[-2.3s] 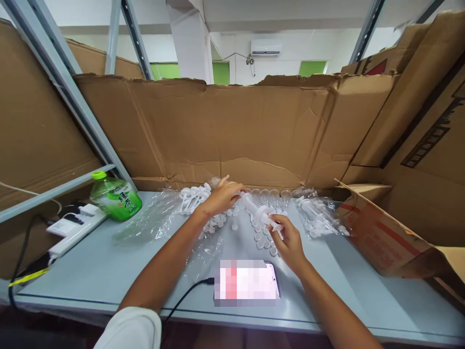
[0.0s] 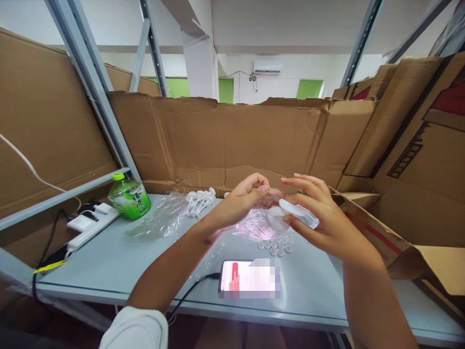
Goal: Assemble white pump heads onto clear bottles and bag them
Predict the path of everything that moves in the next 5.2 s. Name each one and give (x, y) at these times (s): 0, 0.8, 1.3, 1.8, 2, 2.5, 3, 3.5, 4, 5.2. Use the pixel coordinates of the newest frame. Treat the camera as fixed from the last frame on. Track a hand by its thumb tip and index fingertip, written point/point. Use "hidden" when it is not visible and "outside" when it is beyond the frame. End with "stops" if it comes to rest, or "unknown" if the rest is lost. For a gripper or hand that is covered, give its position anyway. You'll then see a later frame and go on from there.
clear bottle with white pump head: (278, 218) (260, 227) (254, 228) (256, 227) (263, 226) (269, 229) (283, 250) (286, 259) (290, 265) (290, 255)
clear plastic bag: (248, 225) (254, 225) (249, 230) (249, 230) (253, 227) (261, 221) (277, 240) (280, 253) (283, 265) (280, 255)
left hand: (273, 185)/(268, 190) (274, 176)/(269, 182) (270, 180)/(271, 183) (273, 189)/(273, 190) (269, 187)/(270, 188) (262, 182)/(277, 185) (257, 214)/(265, 221) (244, 218)/(251, 210) (241, 232)/(251, 232) (241, 223)/(241, 225)
right hand: (287, 217)/(282, 206) (278, 235)/(271, 224) (273, 228)/(266, 209) (274, 213)/(262, 200) (278, 213)/(271, 199) (259, 231)/(265, 212) (281, 264)/(267, 241) (279, 274)/(263, 245) (280, 275)/(265, 253) (279, 265)/(270, 245)

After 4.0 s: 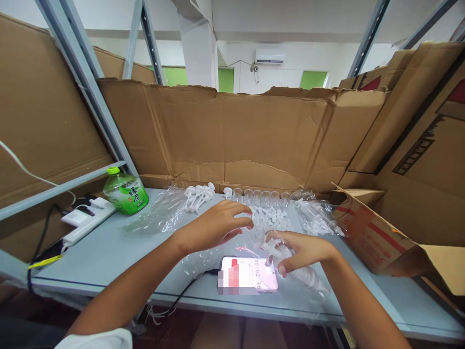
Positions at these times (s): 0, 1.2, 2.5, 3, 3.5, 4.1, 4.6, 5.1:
clear bottle with white pump head: (291, 264) (291, 253) (286, 267) (270, 228) (271, 217) (279, 213) (288, 204) (285, 209)
clear plastic bag: (283, 264) (280, 253) (286, 272) (267, 232) (268, 219) (271, 212) (277, 200) (275, 206)
left hand: (241, 230)/(251, 230) (241, 221)/(241, 222) (256, 246)/(251, 246) (242, 215)/(237, 219) (247, 210)/(239, 213) (247, 196)/(246, 193) (267, 246)/(269, 236) (262, 241)/(263, 242)
right hand: (280, 274)/(265, 251) (279, 263)/(270, 242) (267, 261)/(255, 252) (298, 227)/(285, 219) (289, 222)/(287, 214) (296, 216)/(291, 205) (304, 215)/(301, 206) (302, 217)/(299, 207)

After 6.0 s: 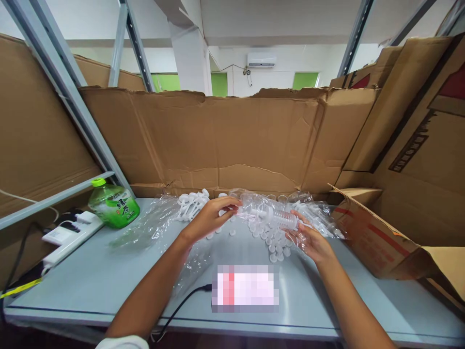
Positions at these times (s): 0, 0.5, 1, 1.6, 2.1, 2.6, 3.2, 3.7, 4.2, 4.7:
clear bottle with white pump head: (278, 218) (281, 214) (268, 218) (270, 231) (267, 233) (269, 233) (269, 217) (278, 199) (288, 195) (292, 196)
clear plastic bag: (266, 213) (264, 204) (264, 213) (267, 223) (262, 227) (257, 219) (255, 204) (259, 182) (270, 173) (276, 177)
left hand: (236, 209)/(244, 206) (243, 213)/(252, 213) (248, 209)/(248, 209) (258, 218)/(254, 209) (266, 243)/(264, 236) (257, 240)/(255, 238) (244, 231)/(245, 233) (273, 260)/(277, 246) (282, 267)/(284, 255) (286, 267)/(290, 267)
right hand: (297, 224)/(293, 212) (300, 223)/(296, 211) (298, 235)/(282, 216) (279, 252)/(266, 237) (270, 255)/(263, 237) (261, 255)/(257, 229) (267, 235)/(265, 216) (275, 216)/(274, 201) (283, 208)/(282, 197) (288, 208)/(287, 196)

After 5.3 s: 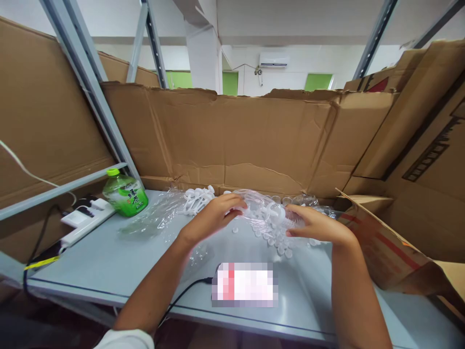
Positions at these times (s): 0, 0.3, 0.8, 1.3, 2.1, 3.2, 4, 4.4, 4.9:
clear bottle with white pump head: (280, 216) (280, 213) (287, 202) (288, 203) (265, 210) (252, 240) (249, 243) (255, 236) (257, 238)
clear plastic bag: (265, 213) (263, 206) (270, 186) (271, 191) (254, 202) (247, 243) (247, 243) (250, 240) (250, 241)
left hand: (242, 211)/(249, 211) (231, 195)/(237, 193) (268, 239)/(272, 233) (246, 207)/(246, 206) (250, 212)/(253, 202) (241, 212)/(243, 213) (238, 215)/(240, 213) (235, 215)/(237, 214) (235, 216)/(236, 220)
right hand: (288, 232)/(287, 221) (286, 228)/(283, 215) (288, 218)/(281, 198) (292, 218)/(290, 207) (267, 224)/(262, 210) (259, 218)/(255, 217) (263, 218)/(262, 214) (269, 217)/(268, 216) (270, 218)/(266, 219)

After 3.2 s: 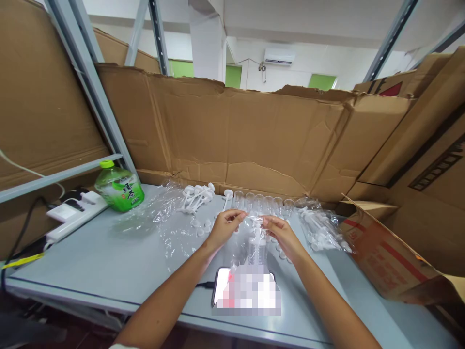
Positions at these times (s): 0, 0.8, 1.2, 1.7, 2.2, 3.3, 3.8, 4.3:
clear bottle with white pump head: (256, 244) (253, 248) (260, 241) (261, 242) (259, 240) (260, 240) (259, 235) (273, 223)
clear plastic bag: (251, 247) (251, 248) (254, 244) (254, 245) (253, 245) (253, 248) (254, 243) (267, 225)
left hand: (245, 215)/(247, 215) (242, 218)/(244, 215) (238, 217)/(241, 216) (239, 219)/(240, 223) (245, 219)/(239, 204) (249, 222)/(255, 223) (248, 219)/(250, 218) (247, 216)/(246, 209)
right hand: (265, 222)/(260, 220) (268, 222)/(266, 217) (274, 220)/(273, 219) (276, 222)/(271, 222) (271, 224)/(270, 218) (272, 229)/(262, 224) (273, 222)/(264, 214) (277, 220)/(273, 213)

